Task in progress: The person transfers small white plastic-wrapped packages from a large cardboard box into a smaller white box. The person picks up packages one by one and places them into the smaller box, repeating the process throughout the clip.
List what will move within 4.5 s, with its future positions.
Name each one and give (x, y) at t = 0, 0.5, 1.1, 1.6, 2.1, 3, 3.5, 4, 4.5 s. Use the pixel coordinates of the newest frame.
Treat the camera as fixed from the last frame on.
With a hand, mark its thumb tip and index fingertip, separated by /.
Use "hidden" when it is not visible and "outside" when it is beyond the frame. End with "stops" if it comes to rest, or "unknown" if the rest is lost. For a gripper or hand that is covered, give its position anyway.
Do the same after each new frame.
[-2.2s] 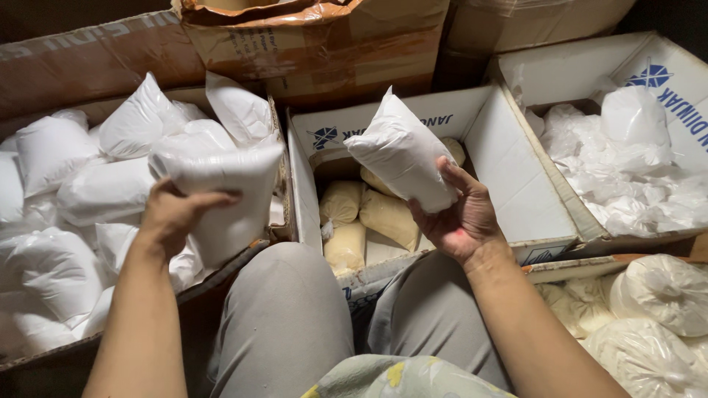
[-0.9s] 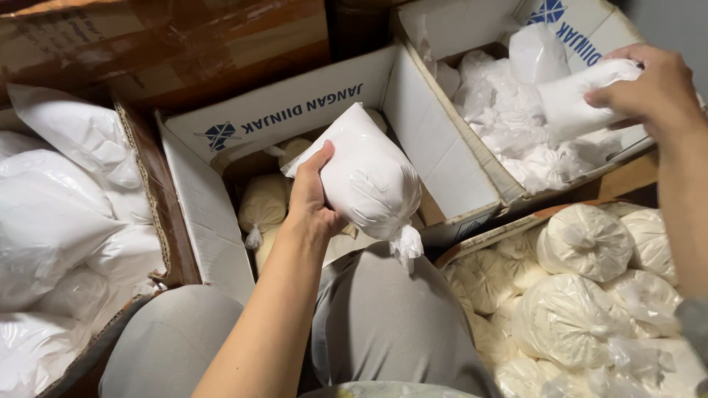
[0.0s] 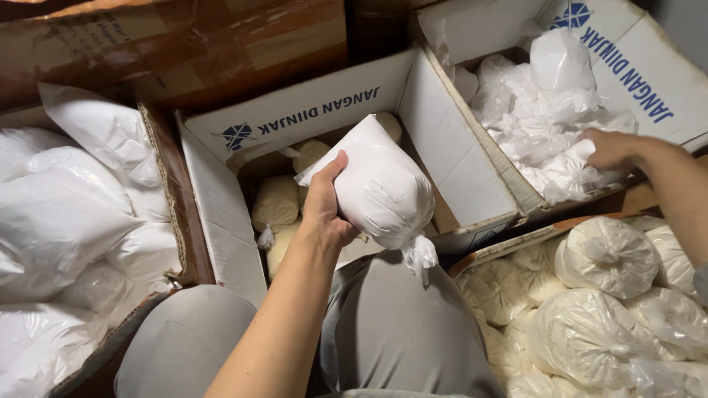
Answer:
white plastic bag of powder: (378, 185) (379, 176) (417, 169) (543, 95) (486, 81) hidden hidden hidden hidden
left hand: (342, 151)/(365, 163) (333, 151)/(364, 160) (380, 153)/(400, 165) (486, 142)/(462, 142) (468, 138)/(447, 140) (456, 141)/(437, 138) (430, 143)/(414, 138) (369, 171)/(365, 164) (170, 262)/(160, 245)
right hand: (587, 165)/(575, 140) (541, 133)/(560, 91) (452, 180)/(451, 164) (592, 96)/(564, 88) (506, 65)/(496, 67) (450, 94)/(454, 99) (530, 75)/(524, 66) (515, 148)/(512, 138) (387, 220)/(383, 203)

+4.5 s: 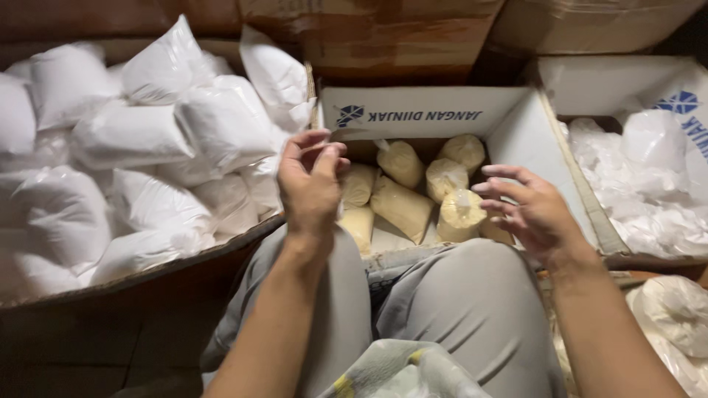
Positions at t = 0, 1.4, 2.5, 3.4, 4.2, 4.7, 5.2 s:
white plastic bag of powder: (157, 203) (124, 202) (248, 167) (263, 166) (464, 152) (621, 156) outside
white plastic bag of powder: (149, 252) hidden (142, 203) (158, 185) (375, 120) (550, 135) (582, 154)
left hand: (335, 147)/(328, 134) (83, 192)/(73, 170) (194, 202)/(149, 224) (186, 175)/(146, 201) (371, 104)/(377, 109) (548, 127)/(534, 132) (590, 154)/(549, 153)
right hand: (492, 182)/(486, 172) (178, 171)/(203, 183) (241, 154)/(239, 164) (256, 163)/(254, 165) (473, 154)/(453, 147) (638, 159)/(609, 159) outside

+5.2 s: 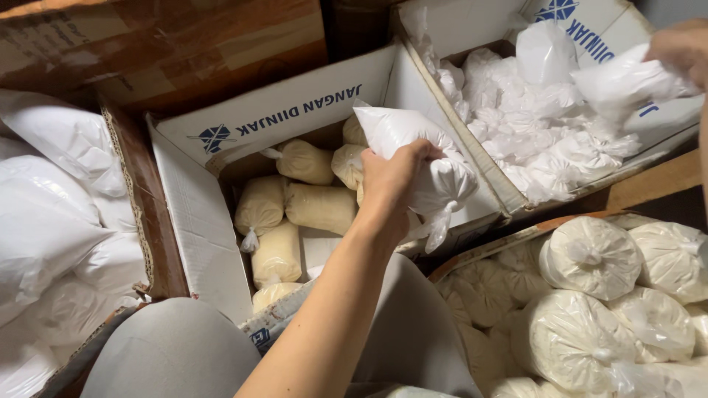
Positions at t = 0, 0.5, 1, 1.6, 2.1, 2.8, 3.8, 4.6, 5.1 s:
white plastic bag of powder: (418, 155) (426, 155) (429, 152) (488, 125) (609, 70) hidden hidden hidden hidden
left hand: (433, 148)/(403, 148) (441, 150)/(399, 147) (447, 145)/(423, 144) (464, 100)/(461, 105) (525, 120)/(506, 117) (543, 172)/(538, 149) (535, 179)/(533, 159) (531, 178)/(529, 158) (533, 189)/(531, 161)
right hand: (599, 85)/(603, 89) (575, 120)/(600, 119) (575, 116)/(611, 114) (554, 112)/(533, 112) (632, 82)/(660, 52) (631, 118)/(634, 112) (589, 115)/(623, 113) (601, 100)/(614, 93) (555, 135)/(567, 120)

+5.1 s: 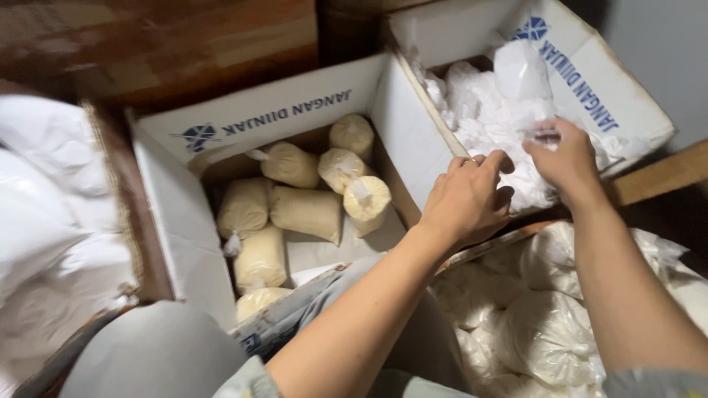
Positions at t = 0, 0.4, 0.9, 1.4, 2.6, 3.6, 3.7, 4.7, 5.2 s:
white plastic bag of powder: (31, 216) (31, 216) (31, 216) (31, 216) (20, 217) (93, 236) (103, 241) (187, 214) (206, 209)
white plastic bag of powder: (97, 265) (97, 265) (97, 265) (97, 265) (97, 265) hidden hidden (98, 274) (81, 283)
left hand: (505, 194)/(503, 168) (392, 219)/(385, 196) (146, 295)/(135, 268) (38, 345)/(21, 327) outside/(17, 289) outside outside (88, 266)/(16, 265) (82, 271)/(63, 268)
right hand: (524, 144)/(535, 130) (488, 177)/(493, 160) (315, 214)/(314, 194) (162, 289)/(162, 269) (65, 324)/(63, 298) outside/(54, 215) outside/(29, 240) (120, 232)/(147, 205) (162, 215)/(183, 200)

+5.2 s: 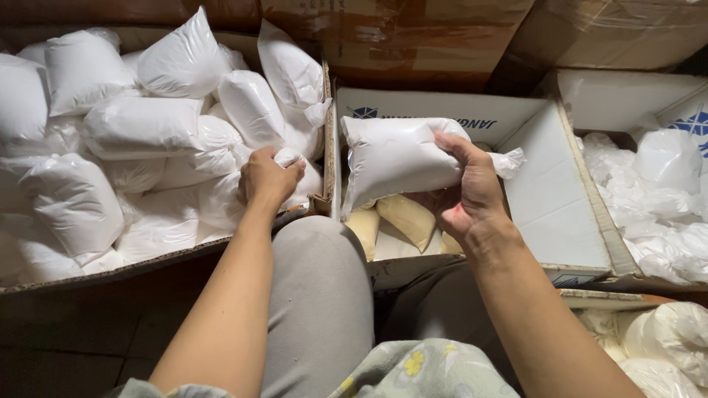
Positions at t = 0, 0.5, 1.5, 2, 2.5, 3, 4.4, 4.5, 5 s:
white plastic bag of powder: (402, 158) (434, 162) (581, 180) (615, 188) outside (639, 200) (614, 200) (615, 204) hidden
white plastic bag of powder: (295, 175) (304, 112) (539, 124) (544, 150) (534, 161) (525, 162) (520, 162) (530, 154) (676, 113)
left hand: (303, 166)/(286, 159) (311, 104)/(297, 111) (533, 117)/(527, 115) (548, 129)/(530, 136) (538, 141)/(521, 147) (529, 145)/(512, 153) (527, 147)/(513, 152) (536, 144)/(525, 147) (656, 127)/(687, 103)
right hand: (443, 134)/(429, 136) (480, 143)/(460, 141) (620, 177)/(613, 172) (633, 186)/(658, 180) (707, 163)/outside (643, 193)/(654, 187) (576, 170)/(571, 160) (581, 172)/(574, 169) (619, 156)/(602, 156)

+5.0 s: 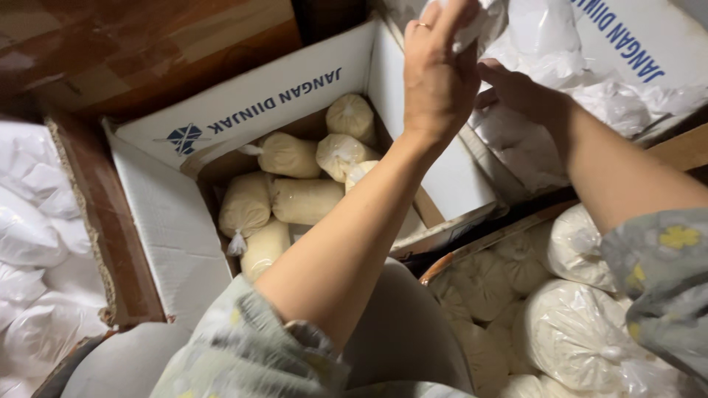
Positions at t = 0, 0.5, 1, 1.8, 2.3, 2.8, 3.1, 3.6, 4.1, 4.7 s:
white plastic bag of powder: (473, 20) (480, 67) (453, 68) hidden hidden hidden hidden hidden hidden hidden
left hand: (464, 46)/(473, 5) (482, 81)/(483, 49) (468, 85)/(467, 73) (484, 129)/(470, 119) (492, 138)/(474, 121) (491, 139)/(472, 121) (490, 138)/(471, 123) (481, 130)/(474, 132) (482, 131)/(481, 133) (481, 130)/(480, 126)
right hand: (479, 68)/(468, 71) (487, 61)/(466, 74) (474, 45)/(462, 57) (416, 80)/(425, 77) (478, 38)/(469, 74) (470, 95)/(474, 105) (472, 102)/(476, 107) (485, 87)/(483, 104) (473, 101)/(479, 107) (477, 99)/(472, 116)

